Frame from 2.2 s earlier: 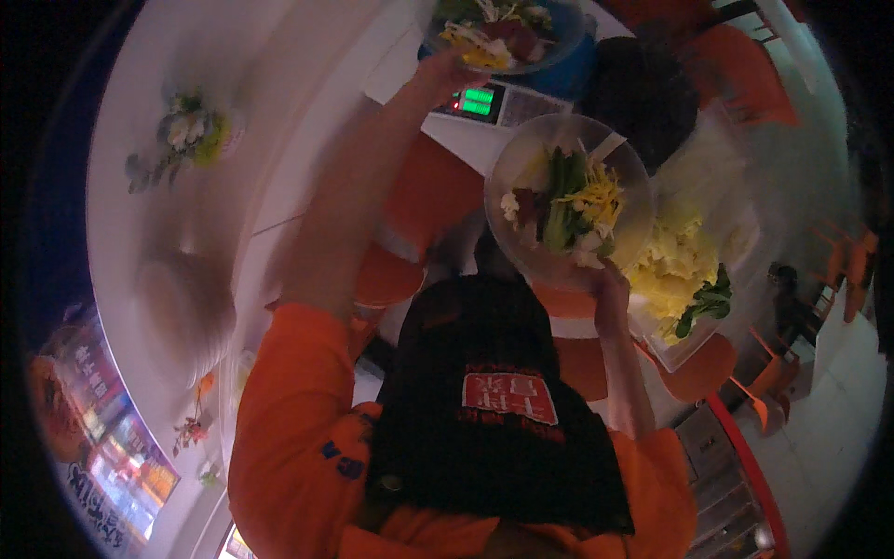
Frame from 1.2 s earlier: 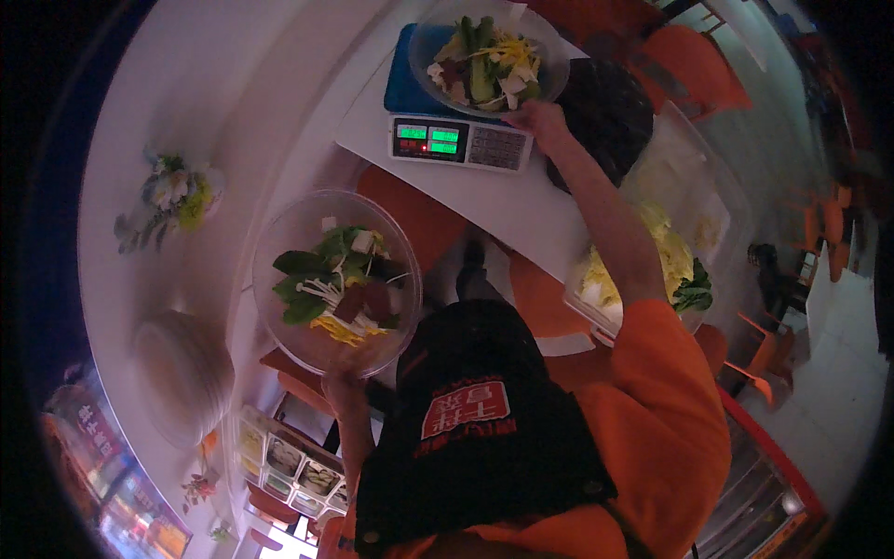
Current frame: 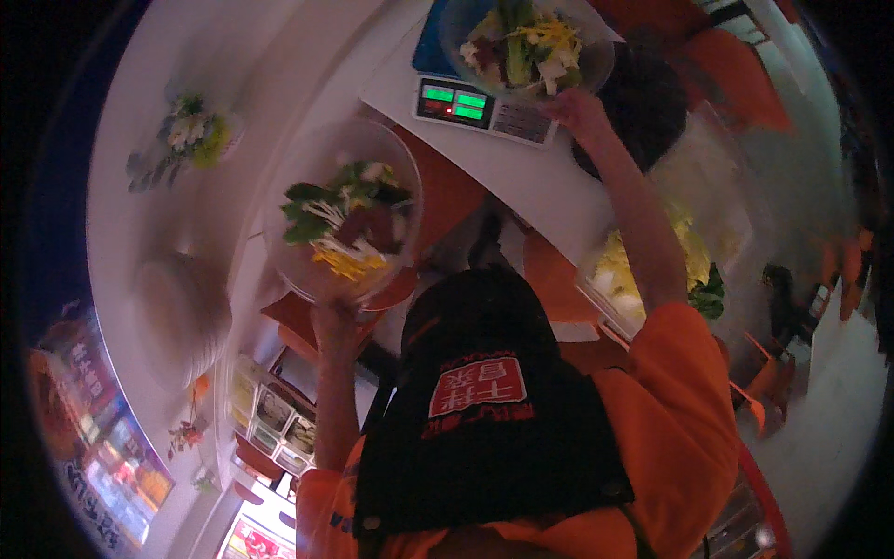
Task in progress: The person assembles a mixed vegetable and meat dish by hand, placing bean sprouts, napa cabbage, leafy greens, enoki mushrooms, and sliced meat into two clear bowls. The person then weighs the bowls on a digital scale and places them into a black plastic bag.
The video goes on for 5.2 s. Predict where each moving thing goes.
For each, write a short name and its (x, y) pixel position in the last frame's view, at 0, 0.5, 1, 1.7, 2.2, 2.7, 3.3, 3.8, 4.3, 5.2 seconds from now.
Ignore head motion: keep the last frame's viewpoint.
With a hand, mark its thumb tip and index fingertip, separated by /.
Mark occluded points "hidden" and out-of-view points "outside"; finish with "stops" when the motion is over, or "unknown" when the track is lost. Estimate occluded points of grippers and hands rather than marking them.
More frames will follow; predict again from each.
clear bowl of greens, enoki and meat: (344, 214) (389, 58) (549, 220) (559, 209) (553, 188) (564, 191) (577, 192) (561, 169) (529, 152) (467, 78)
clear bowl of greens and yellow strips: (525, 42) (508, 234) (436, 310) (438, 309) (442, 302) (442, 308) (439, 300) (442, 288) stops
narrow napa cabbage leaf: hidden hidden hidden (616, 275) (645, 246) (496, 126) (493, 122) (498, 111) (485, 101) hidden
broad napa cabbage leaf: hidden hidden hidden hidden hidden hidden (605, 271) (652, 333) (382, 330) (485, 235)
left hand: (346, 295)/(344, 282) (349, 105)/(357, 100) (436, 159)/(449, 162) (439, 159)/(445, 159) (449, 156)/(455, 151) (448, 151)/(453, 158) (441, 153)/(449, 152) (452, 133)/(456, 134) (439, 141)/(438, 136) (423, 139)/(422, 131)
right hand: (564, 94)/(553, 93) (563, 294)/(560, 268) (489, 369)/(492, 336) (609, 274)/(614, 264) (688, 270)/(692, 252) (598, 268)/(616, 251) (594, 248)/(599, 240) (678, 326)/(684, 324) (580, 343)/(594, 318) (540, 120)/(558, 83)

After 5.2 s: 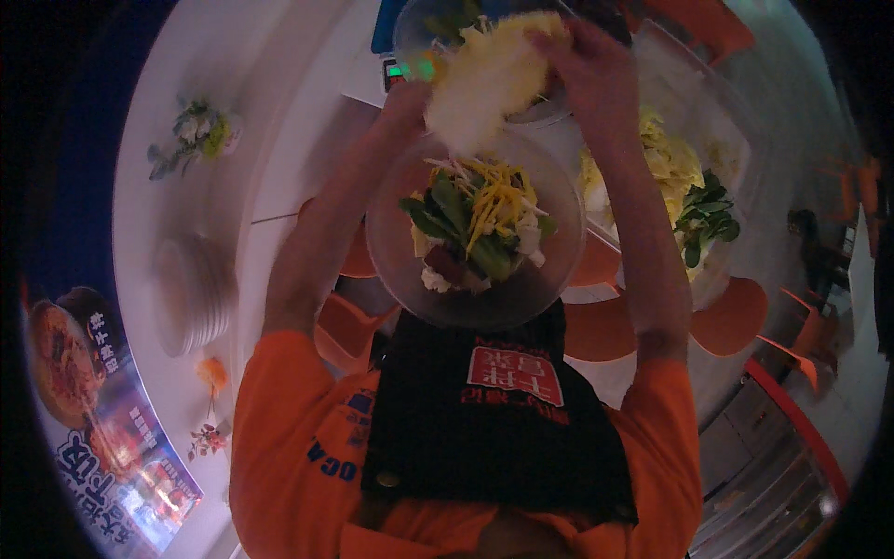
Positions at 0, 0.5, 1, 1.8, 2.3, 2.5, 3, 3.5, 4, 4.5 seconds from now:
clear bowl of greens, enoki and meat: (468, 35) (487, 35) outside outside outside outside (421, 1) outside (654, 199) (749, 272)
clear bowl of greens and yellow strips: (475, 228) (476, 214) (526, 178) (572, 148) (584, 130) (584, 120) (582, 133) (580, 138) (681, 211) (737, 268)
broad napa cabbage leaf: (489, 81) (457, 44) (393, 4) outside outside outside (394, 4) outside (634, 159) (748, 250)
left hand: (443, 107)/(441, 102) (442, 90)/(445, 89) (408, 51)/(407, 52) (394, 42)/(408, 46) (327, 106)/(446, 63) (415, 89)/(469, 88) (381, 28)/(390, 29) (387, 13)/(403, 14) (597, 121)/(603, 121) (600, 269)/(601, 269)
right hand: (522, 53)/(531, 32) (585, 208)/(587, 193) (569, 236)/(578, 215) (590, 206)/(586, 195) (602, 190)/(595, 181) (598, 183)/(591, 173) (596, 189)/(595, 185) (578, 195)/(576, 197) (630, 271)/(626, 262) (718, 303)/(718, 299)

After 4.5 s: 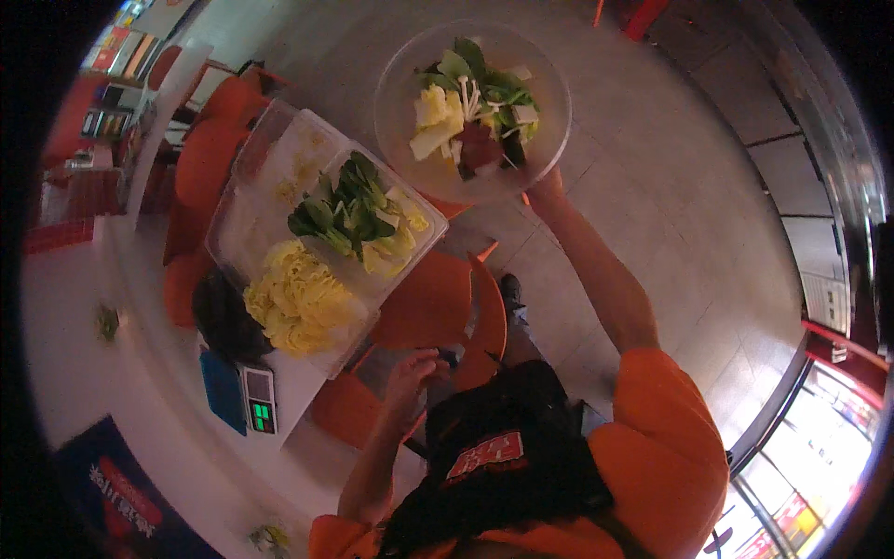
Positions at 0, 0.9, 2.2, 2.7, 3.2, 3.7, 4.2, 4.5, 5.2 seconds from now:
clear bowl of greens, enoki and meat: (472, 112) (466, 132) hidden (445, 118) stops
clear bowl of greens and yellow strips: (472, 126) (466, 146) hidden hidden hidden hidden hidden hidden hidden
broad napa cabbage leaf: (436, 122) (448, 121) hidden (420, 139) (420, 139) (420, 139) (420, 139) hidden hidden
empty clear plastic bowl: hidden hidden hidden outside outside outside outside (254, 499) (257, 492)
left hand: (425, 365)/(432, 356) (459, 434)/(457, 428) outside outside outside outside outside (297, 538)/(298, 531) (296, 525)/(299, 522)
right hand: (518, 160)/(517, 153) (489, 169)/(489, 170) (372, 407)/(373, 393) (327, 468)/(326, 460) (315, 416)/(320, 411) (267, 385)/(273, 378) (210, 339)/(209, 329) (203, 330)/(204, 325) (201, 327)/(201, 330)

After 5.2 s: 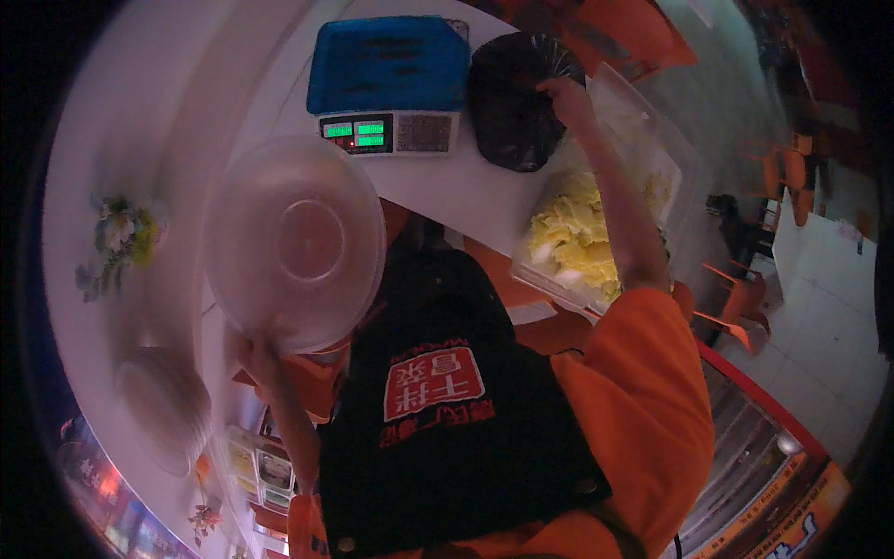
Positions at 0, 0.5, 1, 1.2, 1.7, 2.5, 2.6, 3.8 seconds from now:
empty clear plastic bowl: (295, 243) (299, 225) (198, 107) (201, 104) (204, 91) stops
black plastic bag: (522, 101) (521, 97) (521, 93) (523, 93) (521, 89) (527, 85) stops
left hand: (262, 326)/(263, 321) (257, 307)/(256, 295) (199, 171)/(203, 172) (192, 168)/(197, 164) (305, 144)/(310, 136) (522, 87)/(523, 82) stops

